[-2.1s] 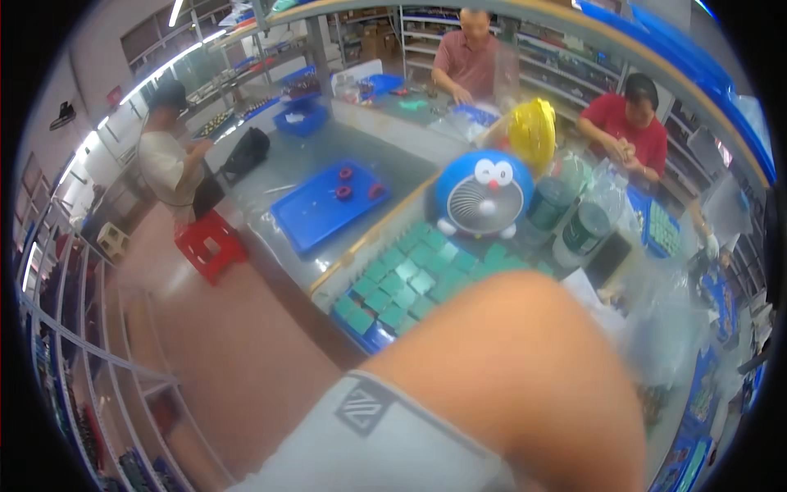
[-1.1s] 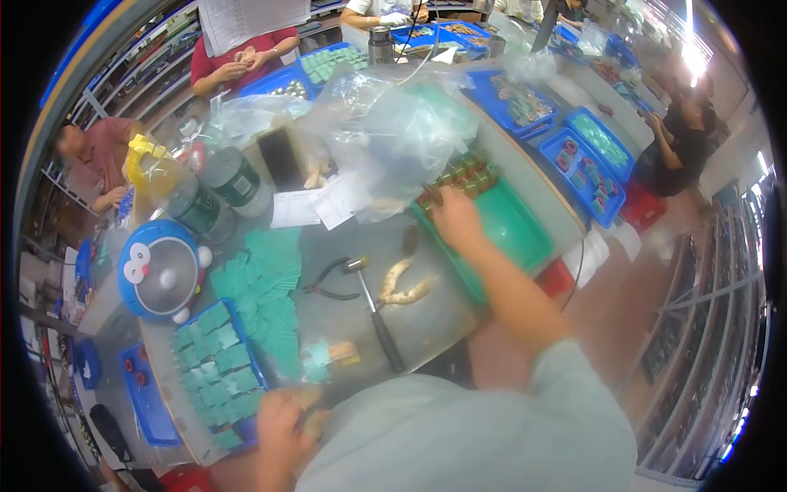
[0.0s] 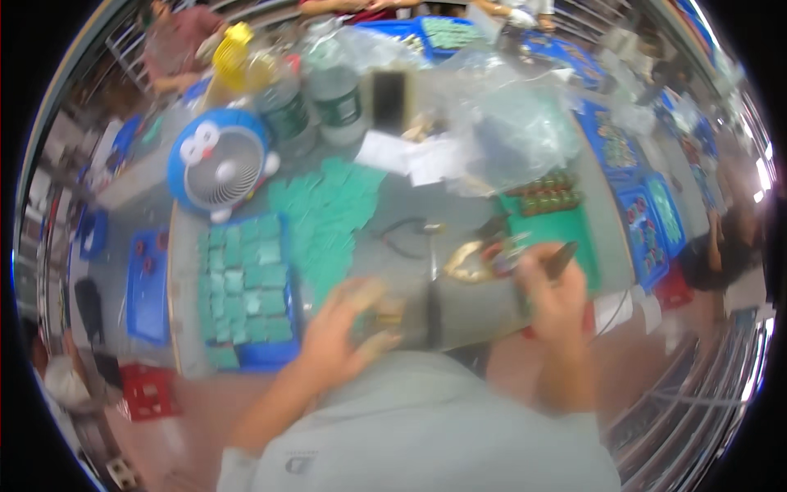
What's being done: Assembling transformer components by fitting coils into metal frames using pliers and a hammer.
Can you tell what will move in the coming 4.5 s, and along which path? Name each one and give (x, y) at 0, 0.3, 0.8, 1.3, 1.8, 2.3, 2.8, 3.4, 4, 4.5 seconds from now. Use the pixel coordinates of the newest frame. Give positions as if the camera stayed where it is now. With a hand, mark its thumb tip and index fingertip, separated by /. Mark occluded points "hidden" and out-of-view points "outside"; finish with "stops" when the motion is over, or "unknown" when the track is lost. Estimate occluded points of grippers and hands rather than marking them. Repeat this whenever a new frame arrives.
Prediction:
copper-wound toroidal coil with metal leads: (502, 256) (362, 327) (272, 323) (280, 320) (287, 311) (300, 322) (315, 323) (305, 324) (294, 324) (319, 345)
small green square base plate: hidden hidden hidden (335, 286) (342, 286) (356, 301) (355, 308) (350, 291) (385, 298) (361, 334)
dark metal tweezers: (556, 263) (411, 311) (355, 291) (352, 292) (378, 279) (372, 279) (376, 286) (389, 288) (405, 271) (391, 319)
left hand: (391, 339)/(377, 290) (388, 347)/(372, 301) (278, 339)/(263, 298) (302, 332)/(272, 297) (290, 325)/(299, 284) (325, 339)/(319, 291) (344, 341)/(332, 294) (335, 343)/(321, 298) (331, 343)/(305, 297) (346, 343)/(335, 322)
right hand: (519, 257)/(520, 259) (389, 319)/(388, 321) (370, 299)/(368, 283) (372, 302)/(364, 286) (353, 288)/(357, 282) (366, 290)/(349, 298) (356, 297)/(359, 308) (361, 298)/(360, 290) (386, 289)/(369, 284) (365, 347)/(343, 308)

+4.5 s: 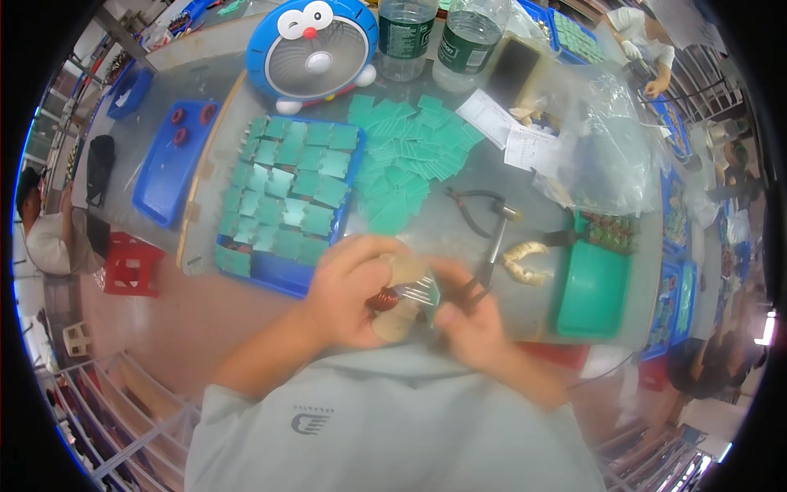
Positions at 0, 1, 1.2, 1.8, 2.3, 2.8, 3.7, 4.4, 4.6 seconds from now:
small green square base plate: (429, 296) (434, 296) (437, 291) (442, 293) (443, 289) (440, 285) (438, 290) (434, 305) (437, 294)
dark metal tweezers: (470, 293) (473, 310) (473, 312) (478, 300) (480, 304) (469, 304) (462, 310) (473, 315) (463, 309)
left hand: (411, 300)/(411, 274) (418, 290)/(416, 275) (425, 296)/(416, 272) (426, 297)/(419, 277) (419, 311)/(423, 288) (419, 320)/(419, 289) (425, 296)/(419, 277) stops
right hand: (433, 312)/(417, 259) (435, 327)/(431, 257) (430, 326)/(436, 255) (436, 317)/(434, 252) (436, 317)/(437, 255) (431, 311)/(438, 251) (423, 323)/(438, 258) stops

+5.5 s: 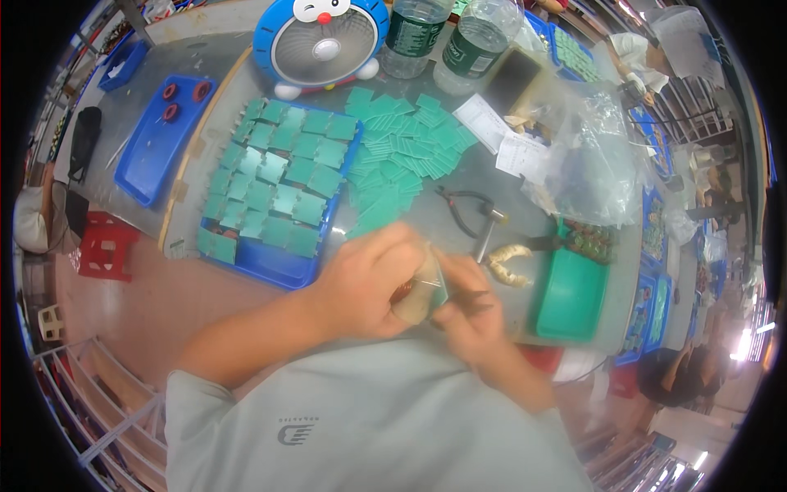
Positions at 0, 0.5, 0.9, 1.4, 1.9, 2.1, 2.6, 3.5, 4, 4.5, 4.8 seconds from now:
copper-wound toroidal coil with metal leads: (403, 290) (404, 295) (405, 299) (408, 306) (395, 300) (390, 274) (405, 297) (421, 296) (414, 297) (410, 300) (395, 317)
small green square base plate: (438, 284) (443, 293) (441, 285) (439, 289) (437, 294) (421, 293) (436, 290) (455, 284) (455, 291) (444, 297) (432, 305)
dark metal tweezers: (471, 300) (477, 297) (468, 307) (462, 305) (463, 305) (464, 305) (464, 305) (485, 307) (481, 314) (471, 314) (452, 319)
left hand: (425, 285)/(424, 267) (431, 296)/(421, 291) (427, 291)/(422, 280) (420, 304)/(423, 288) (407, 311)/(420, 289) (403, 291)/(409, 257) (426, 322)/(425, 278) (455, 333)/(442, 279) (452, 332)/(436, 272) (447, 327)/(440, 278) (418, 294)/(425, 272)
right hand: (429, 315)/(434, 251) (435, 313)/(435, 252) (424, 313)/(442, 251) (423, 318)/(445, 257) (414, 324)/(451, 262) (410, 318)/(434, 264) (427, 313)/(434, 260) (449, 311)/(452, 257) (445, 317)/(457, 260) (437, 319)/(445, 264) (421, 330)/(436, 270)

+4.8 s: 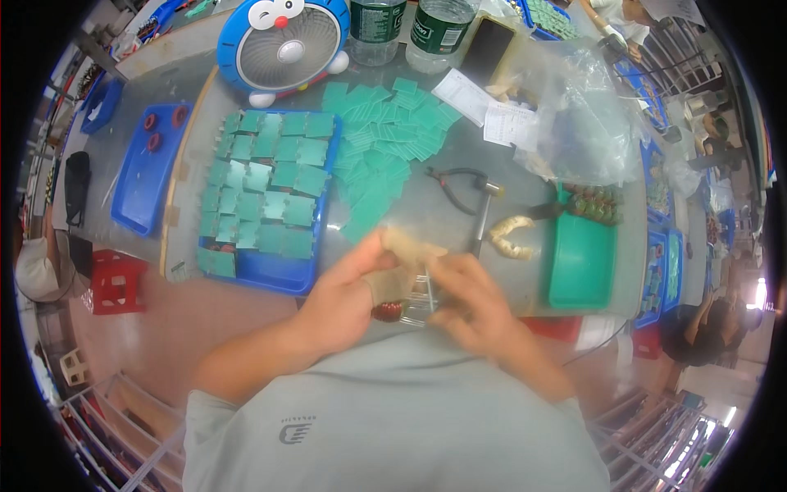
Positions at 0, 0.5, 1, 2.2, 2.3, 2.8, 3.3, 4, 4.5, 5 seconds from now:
copper-wound toroidal coil with metal leads: (392, 307) (395, 307) (391, 310) (408, 269) (409, 260) (405, 297) (411, 273) (392, 259) (431, 250) (430, 252)
small green square base plate: (429, 290) (424, 295) (418, 295) (431, 268) (434, 268) (427, 287) (437, 285) (417, 278) (460, 246) (464, 264)
dark metal tweezers: (453, 303) (448, 304) (443, 305) (453, 288) (456, 288) hidden hidden hidden (492, 255) (496, 273)
left hand: (412, 281)/(418, 257) (408, 277)/(408, 253) (406, 276)/(408, 262) (423, 271)/(416, 267) (421, 266)/(417, 259) (416, 270)/(415, 276) (425, 264)/(425, 258) (386, 208)/(411, 240) (448, 278)/(445, 233) (439, 292)/(438, 269)
right hand: (424, 317)/(428, 254) (426, 320)/(427, 258) (423, 318)/(417, 259) (427, 298)/(436, 234) (428, 295)/(442, 232) (427, 305)/(438, 249) (432, 308)/(444, 251) (419, 305)/(421, 242) (438, 281)/(446, 220) (455, 295)/(452, 229)

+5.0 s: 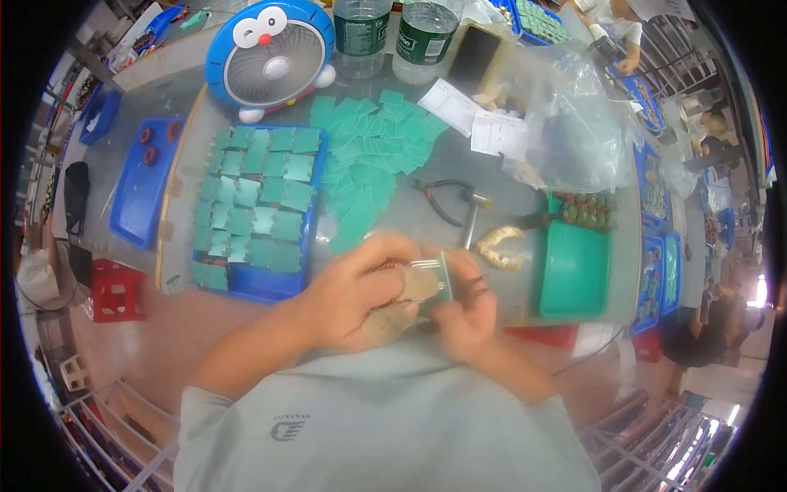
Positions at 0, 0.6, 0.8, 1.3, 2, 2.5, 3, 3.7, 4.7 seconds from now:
copper-wound toroidal coil with metal leads: (406, 269) (403, 268) (399, 297) (375, 286) (356, 280) (349, 266) (349, 280) (360, 286) (358, 317)
small green square base plate: (440, 280) (436, 277) (429, 281) (422, 271) (400, 273) (374, 278) (385, 293) (396, 293) (386, 333)
dark metal tweezers: (473, 289) (468, 283) (461, 287) (457, 280) (438, 277) (402, 297) (410, 305) (422, 300) (421, 348)
left hand: (414, 308)/(415, 285) (411, 306)/(408, 288) (409, 310)/(405, 283) (404, 291)/(398, 271) (385, 296)/(383, 275) (357, 280)/(375, 250) (369, 302)/(372, 272) (379, 294)/(382, 279) (375, 320)/(374, 325)
right hand: (431, 311)/(430, 246) (419, 313)/(425, 246) (406, 316)/(418, 250) (402, 306)/(415, 230) (380, 314)/(393, 240) (359, 310)/(378, 242) (373, 324)/(380, 260) (381, 326)/(394, 257) (368, 352)/(384, 295)

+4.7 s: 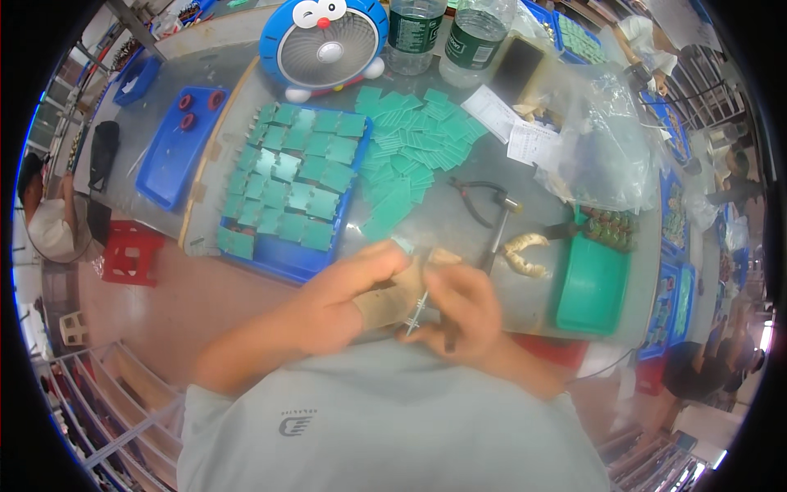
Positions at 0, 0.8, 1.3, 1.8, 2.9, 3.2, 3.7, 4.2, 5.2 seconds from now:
copper-wound toroidal coil with metal leads: (391, 293) (380, 255) (403, 274) (412, 286) hidden hidden hidden hidden hidden
small green square base plate: (417, 312) (410, 267) (440, 264) (449, 281) (428, 264) (425, 265) (416, 264) (427, 277) (422, 282)
dark metal tweezers: (449, 331) (452, 274) (475, 273) (482, 297) (434, 300) (434, 299) (429, 289) (450, 292) (444, 300)
left hand: (408, 298)/(405, 304) (387, 287)/(399, 234) (420, 296)/(424, 255) (417, 294)/(430, 285) (415, 281)/(410, 259) (416, 287)/(404, 263) (408, 283)/(394, 265) (418, 304)/(400, 279) (412, 269)/(411, 262)
right hand: (394, 332)/(423, 271) (416, 298)/(432, 240) (422, 296)/(437, 234) (426, 314)/(451, 250) (435, 296)/(432, 275) (430, 296)/(429, 273) (414, 297)/(423, 269) (409, 301)/(428, 246) (398, 303)/(434, 250)

